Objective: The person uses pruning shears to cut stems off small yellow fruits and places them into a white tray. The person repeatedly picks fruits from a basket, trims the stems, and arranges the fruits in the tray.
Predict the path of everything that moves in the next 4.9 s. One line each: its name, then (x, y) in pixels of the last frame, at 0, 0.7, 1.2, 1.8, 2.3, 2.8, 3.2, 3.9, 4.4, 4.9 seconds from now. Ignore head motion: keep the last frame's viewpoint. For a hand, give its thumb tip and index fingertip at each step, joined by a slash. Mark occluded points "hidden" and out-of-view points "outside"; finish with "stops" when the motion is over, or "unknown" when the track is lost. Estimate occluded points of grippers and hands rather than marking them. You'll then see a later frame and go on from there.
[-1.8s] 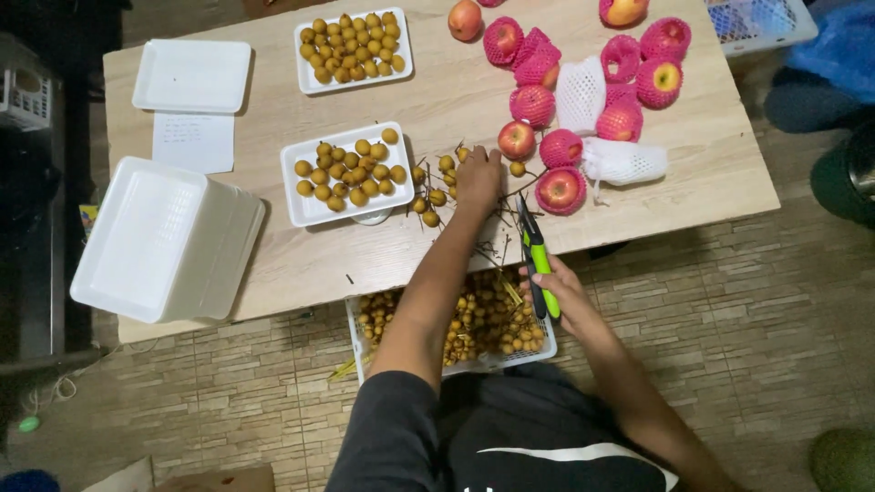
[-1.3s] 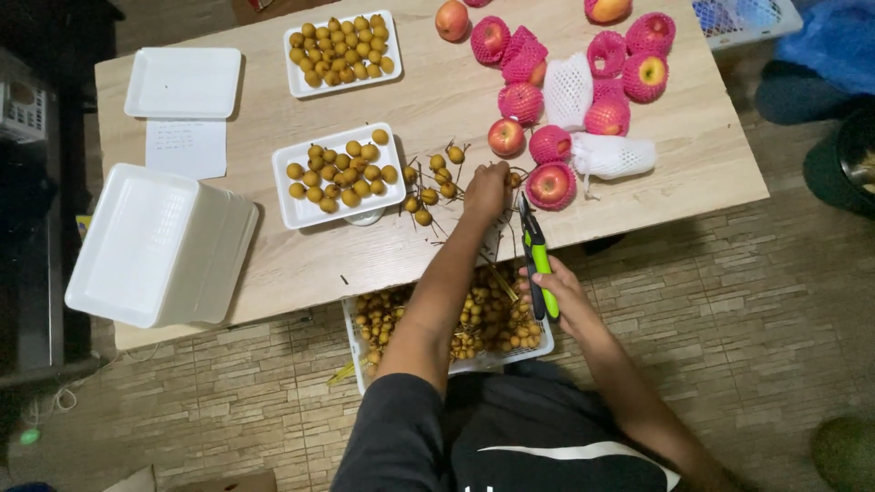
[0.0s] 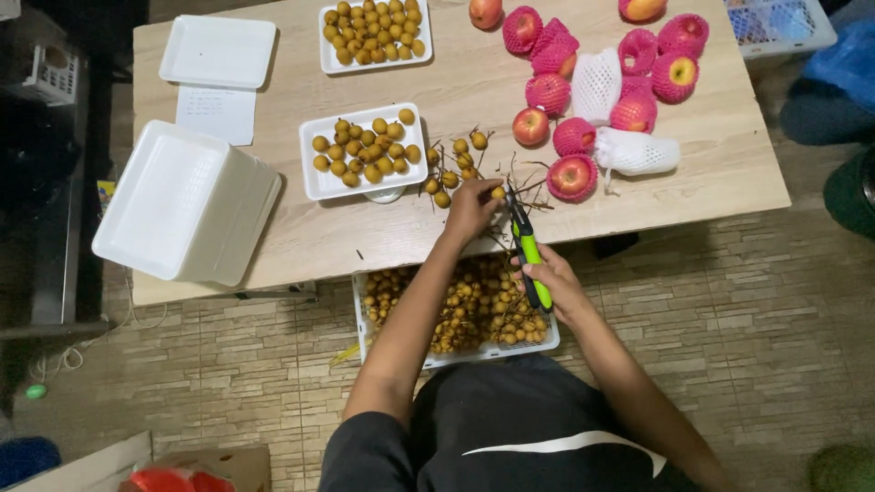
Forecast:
green and black pruning shears: (526, 245) (518, 241) (512, 239) (513, 240) (522, 238) (519, 259) (513, 265) (506, 247) (510, 195) (511, 185)
small yellow longan fruit: (498, 193) (453, 190) (321, 179) stops
small yellow longan fruit with stem: (442, 200) (442, 200) (442, 200) (442, 200) (443, 210) (444, 221) (436, 222) (447, 225) stops
left hand: (504, 201)/(503, 179) (466, 199)/(461, 177) (327, 177)/(318, 173) (442, 218)/(441, 202) (455, 223)/(456, 191) (446, 220)/(443, 211) (443, 220)/(440, 209) (455, 227)/(446, 213) (407, 212)/(403, 210) (363, 184)/(366, 185)
right hand: (522, 267)/(521, 243) (517, 262)/(514, 243) (511, 260)/(506, 246) (511, 262)/(506, 247) (517, 256)/(516, 245) (514, 277)/(513, 262) (509, 283)/(507, 267) (500, 269)/(508, 249) (494, 228)/(533, 189) (496, 223)/(534, 183)

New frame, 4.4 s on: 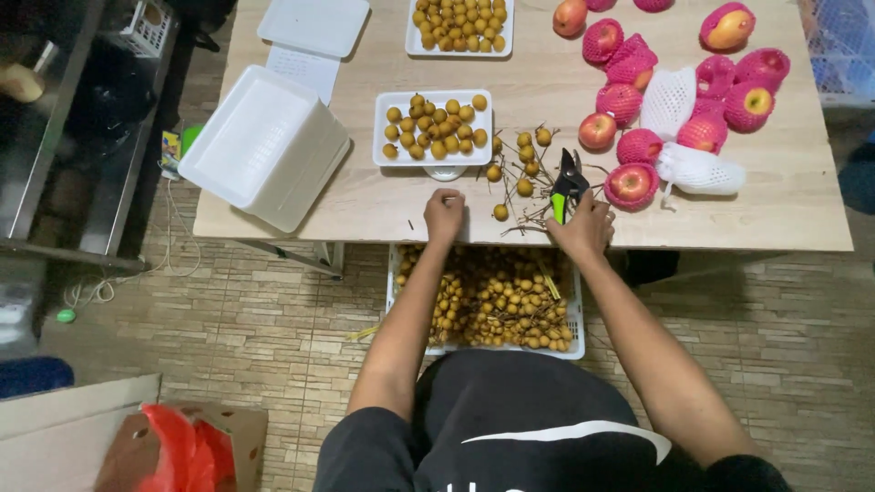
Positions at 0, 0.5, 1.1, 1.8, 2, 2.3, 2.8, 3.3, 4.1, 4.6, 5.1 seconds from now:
small yellow longan fruit: hidden hidden hidden hidden hidden hidden hidden hidden (407, 123) (407, 122) (457, 162)
left hand: (460, 195)/(457, 193) (424, 160)/(425, 164) (423, 157)/(413, 157) (428, 163)/(417, 159) (427, 162)/(417, 156) (431, 158)/(422, 155) (433, 169)/(420, 180) (433, 201)/(429, 209) (421, 164)/(418, 164) (414, 148)/(416, 139) (470, 172)/(459, 155)
right hand: (546, 221)/(590, 190) (548, 217)/(592, 184) (547, 218)/(590, 185) (547, 218)/(590, 185) (546, 218)/(589, 184) (546, 218)/(590, 185) (546, 221)/(589, 186) (546, 221)/(589, 189) (547, 220)/(590, 187) (526, 193)/(573, 160) (470, 158)/(466, 153)

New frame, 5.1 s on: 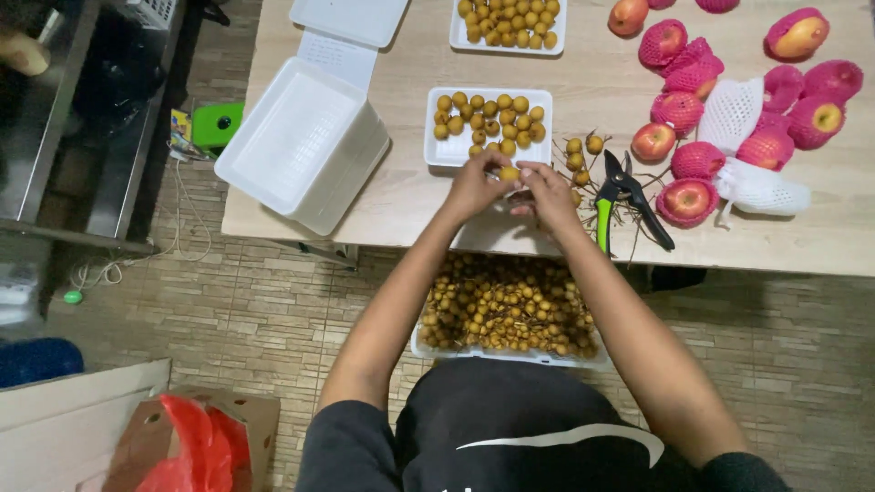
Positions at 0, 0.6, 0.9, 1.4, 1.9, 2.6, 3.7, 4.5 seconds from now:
small yellow longan fruit: (509, 174) (464, 149) hidden hidden hidden hidden hidden hidden
left hand: (521, 184)/(509, 165) (472, 158)/(470, 147) (484, 143)/(480, 125) (483, 145)/(484, 134) (494, 149)/(501, 151) (483, 139)/(489, 135) (510, 261)/(514, 255) (440, 133)/(438, 120)
right hand: (524, 171)/(518, 163) (498, 252)/(493, 255) (511, 259)/(504, 260) (502, 254)/(497, 256) (509, 254)/(503, 256) (513, 255)/(508, 256) (506, 244)/(503, 249) (545, 142)/(550, 132)

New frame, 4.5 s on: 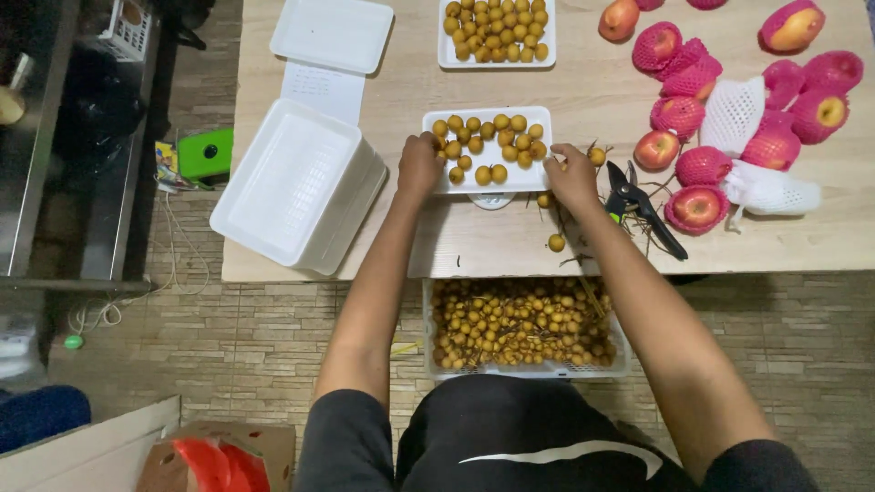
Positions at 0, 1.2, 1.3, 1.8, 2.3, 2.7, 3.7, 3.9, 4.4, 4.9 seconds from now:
small yellow longan fruit: hidden hidden hidden hidden hidden hidden (542, 217) (535, 257) (520, 341) (520, 333)
left hand: (438, 157)/(435, 144) (447, 146)/(446, 134) (446, 144)/(446, 135) (446, 150)/(451, 135) (454, 146)/(469, 138) (482, 154)/(484, 136) (461, 199)/(458, 189) (470, 270)/(470, 261) (506, 326)/(509, 316) (505, 351)/(509, 334)
right hand: (547, 158)/(551, 146) (541, 155)/(541, 151) (543, 155)/(541, 151) (529, 146)/(526, 125) (523, 156)/(517, 131) (516, 158)/(511, 122) (516, 222)/(514, 212) (507, 284)/(504, 285) (507, 325)/(502, 317) (516, 321)/(514, 313)

